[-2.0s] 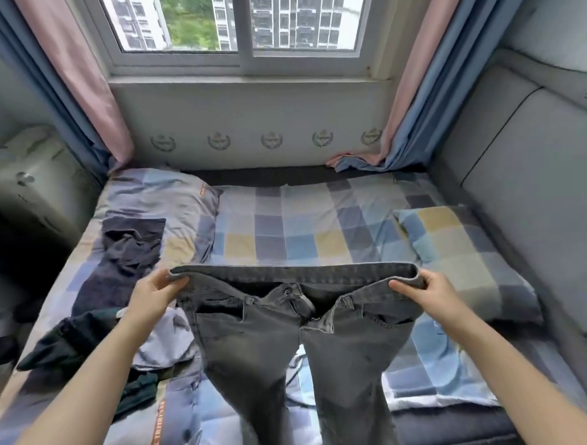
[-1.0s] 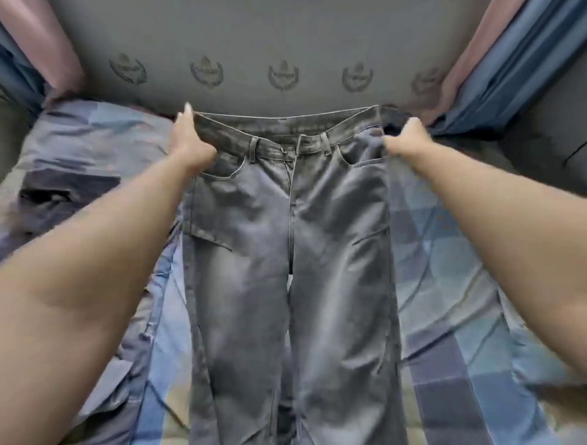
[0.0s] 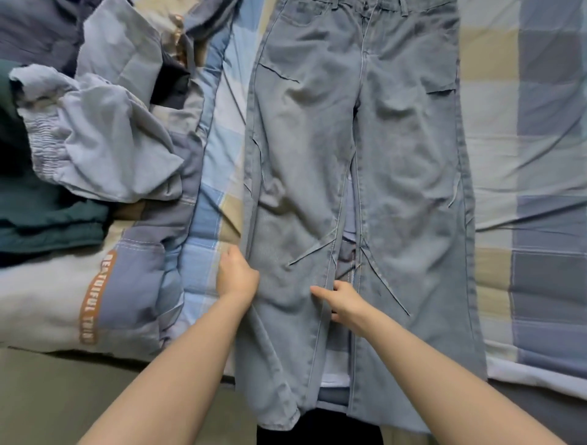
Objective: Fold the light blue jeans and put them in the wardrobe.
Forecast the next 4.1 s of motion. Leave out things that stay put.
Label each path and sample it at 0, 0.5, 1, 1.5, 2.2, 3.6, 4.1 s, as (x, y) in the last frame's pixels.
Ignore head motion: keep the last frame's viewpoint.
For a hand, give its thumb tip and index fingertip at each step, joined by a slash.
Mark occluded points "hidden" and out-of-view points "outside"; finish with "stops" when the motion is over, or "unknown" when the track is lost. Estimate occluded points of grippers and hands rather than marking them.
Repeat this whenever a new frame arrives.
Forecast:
light blue jeans: (358, 202) (344, 200) (344, 203) (348, 199) (364, 194) (304, 131) (289, 127)
left hand: (244, 272)/(235, 257) (185, 374)/(198, 362) (233, 354)/(238, 337) (367, 341)/(361, 339) (428, 229)/(423, 239) (263, 135)/(256, 137) (239, 123)/(231, 122)
right hand: (310, 289)/(311, 289) (296, 382)/(295, 363) (364, 348)/(359, 348) (467, 325)/(469, 334) (450, 275)/(443, 236) (286, 62)/(267, 48) (282, 40)/(268, 34)

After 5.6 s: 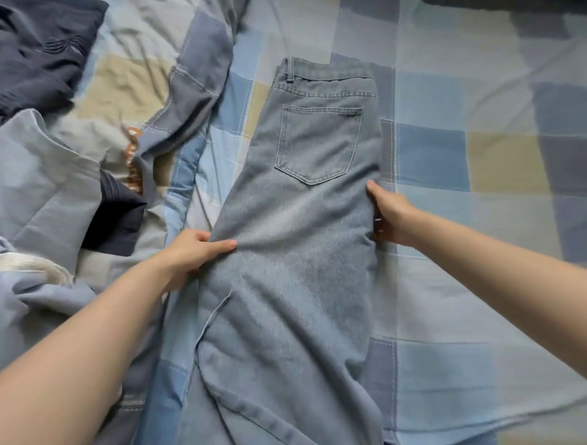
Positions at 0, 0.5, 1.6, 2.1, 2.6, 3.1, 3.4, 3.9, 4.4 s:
light blue jeans: (298, 257) (301, 276) (302, 334) (299, 379) (294, 413) outside outside outside outside
left hand: (238, 245)/(230, 252) (227, 269)/(227, 259) (199, 402)/(182, 401) outside outside outside outside outside outside
right hand: (362, 185)/(357, 200) (383, 210)/(385, 222) (369, 354)/(362, 370) outside outside outside outside outside outside

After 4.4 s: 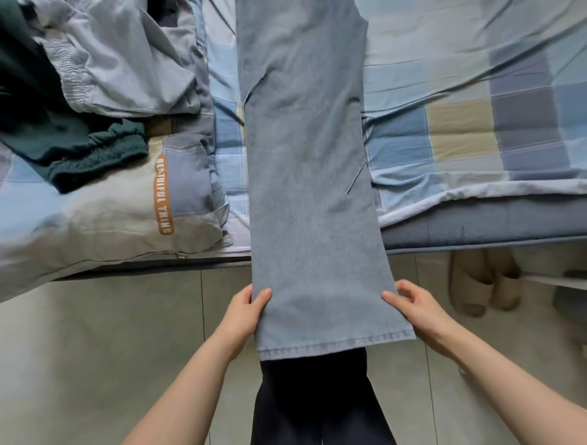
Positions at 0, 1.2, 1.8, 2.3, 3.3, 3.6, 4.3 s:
light blue jeans: (307, 138) (304, 81) (310, 86) (328, 120) (317, 59) (307, 81) (308, 92)
left hand: (269, 292)/(274, 288) (262, 177)/(250, 175) (264, 199)/(259, 199) (285, 282)/(281, 284) (236, 29)/(247, 33) (277, 140)/(267, 137) (278, 155)/(251, 146)
right hand: (382, 294)/(383, 298) (350, 163)/(353, 168) (372, 182)/(372, 185) (406, 252)/(418, 244) outside/(405, 20) (363, 111)/(363, 121) (361, 146)/(371, 145)

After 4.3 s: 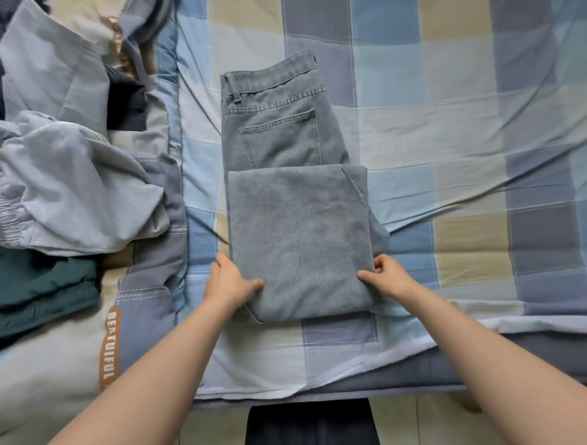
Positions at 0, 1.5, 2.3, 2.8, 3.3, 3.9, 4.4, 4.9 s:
light blue jeans: (298, 202) (290, 208) (295, 201) (293, 202) (311, 263) (301, 220) (301, 227) (327, 296)
left hand: (260, 283)/(230, 264) (282, 293)/(288, 287) (216, 225)/(257, 209) (237, 223)/(265, 214) (251, 268)/(270, 261) (249, 264)/(252, 252) (259, 246)/(246, 250) (267, 293)/(265, 297)
right hand: (357, 272)/(369, 271) (326, 217)/(332, 234) (377, 205)/(339, 198) (353, 199)/(325, 198) (375, 254)/(353, 247) (365, 238)/(366, 245) (357, 229)/(364, 232) (394, 285)/(383, 299)

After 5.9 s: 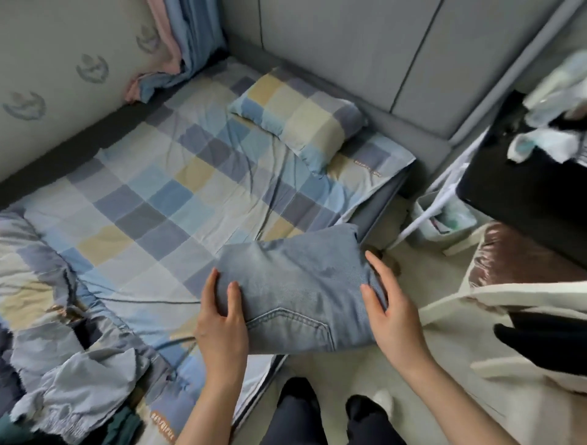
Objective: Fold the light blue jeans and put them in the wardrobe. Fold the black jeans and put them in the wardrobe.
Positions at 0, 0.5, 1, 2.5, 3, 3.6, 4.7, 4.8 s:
light blue jeans: (295, 292) outside outside outside outside outside stops
black jeans: (550, 341) (550, 341) (550, 341) hidden hidden hidden outside outside
left hand: (231, 284)/(216, 267) (529, 345)/(513, 313) outside outside outside outside outside outside
right hand: (364, 284)/(366, 252) outside outside outside outside outside outside outside

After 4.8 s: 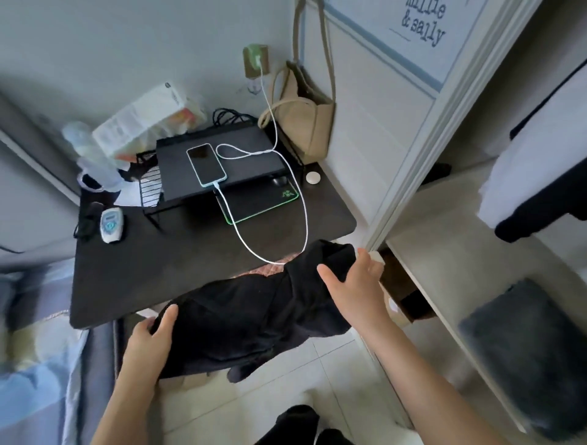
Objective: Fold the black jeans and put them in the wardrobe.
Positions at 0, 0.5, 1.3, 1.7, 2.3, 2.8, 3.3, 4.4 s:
black jeans: (259, 314) (275, 357) outside hidden hidden outside outside outside
left hand: (174, 306)/(163, 322) (186, 369)/(188, 386) unknown
right hand: (320, 264)/(355, 246) (322, 307)/(323, 292) outside unknown

